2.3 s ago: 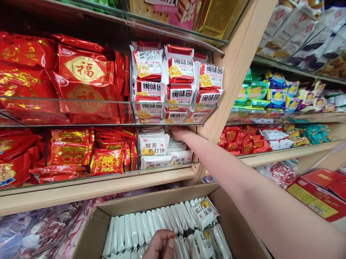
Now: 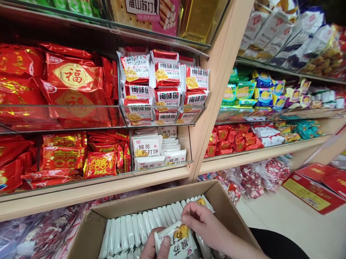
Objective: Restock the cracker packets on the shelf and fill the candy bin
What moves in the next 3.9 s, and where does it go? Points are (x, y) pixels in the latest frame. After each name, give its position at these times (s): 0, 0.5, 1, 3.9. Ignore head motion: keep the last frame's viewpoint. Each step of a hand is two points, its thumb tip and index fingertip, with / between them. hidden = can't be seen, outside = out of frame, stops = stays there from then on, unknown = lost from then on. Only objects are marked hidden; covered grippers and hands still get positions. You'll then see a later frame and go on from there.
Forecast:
white soda cracker packet: (176, 243) (164, 239) (165, 238) hidden
right hand: (182, 216)/(184, 222) (177, 207)/(180, 221) (182, 204)/(182, 219) (186, 222)/(184, 223)

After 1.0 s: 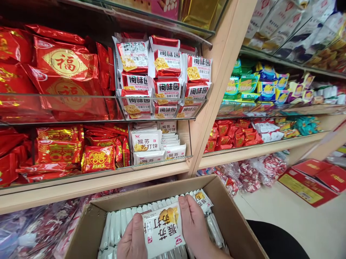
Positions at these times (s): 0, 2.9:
right hand: (181, 198)/(181, 212) (185, 214)/(183, 215)

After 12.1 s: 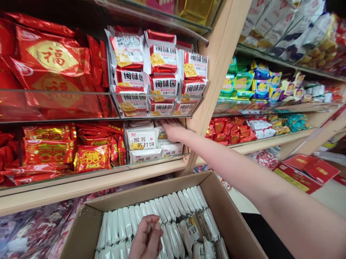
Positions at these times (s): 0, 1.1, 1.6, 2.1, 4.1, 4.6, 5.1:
white soda cracker packet: hidden (208, 249) (165, 223) (170, 226) (164, 133) stops
right hand: (167, 131)/(159, 119) (212, 244)/(201, 234) (181, 205)/(182, 218) (191, 211)/(188, 222) (170, 130)/(163, 125) (165, 127)/(158, 128) (170, 129)/(161, 122)

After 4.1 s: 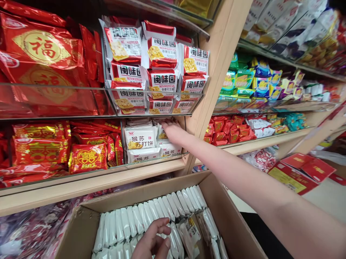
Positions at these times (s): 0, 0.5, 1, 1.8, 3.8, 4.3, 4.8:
white soda cracker packet: (163, 132) (163, 132) (164, 133) (170, 135) hidden hidden hidden
white soda cracker packet: (190, 234) (190, 234) (190, 234) (191, 229) (165, 133) (163, 135) (165, 136)
right hand: (169, 130)/(162, 124) (164, 126)/(157, 127) (169, 129)/(160, 121) (189, 254)/(190, 239) (173, 132)/(171, 130) (170, 134)/(161, 124) (172, 134)/(165, 122)

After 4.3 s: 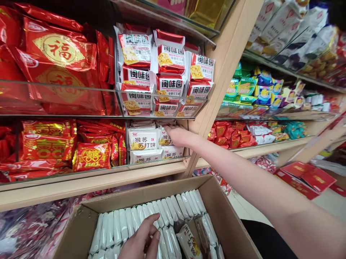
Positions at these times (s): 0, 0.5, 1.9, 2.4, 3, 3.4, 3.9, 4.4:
white soda cracker packet: (189, 242) (189, 242) (175, 246) (169, 226) (146, 258) (164, 222) (166, 138) (166, 138)
right hand: (173, 136)/(164, 126) (175, 136)/(168, 125) (178, 207)/(178, 220) (183, 193)/(189, 209) (160, 256)/(154, 225) (172, 220)/(164, 207) (175, 135)/(166, 134) (174, 141)/(165, 127)

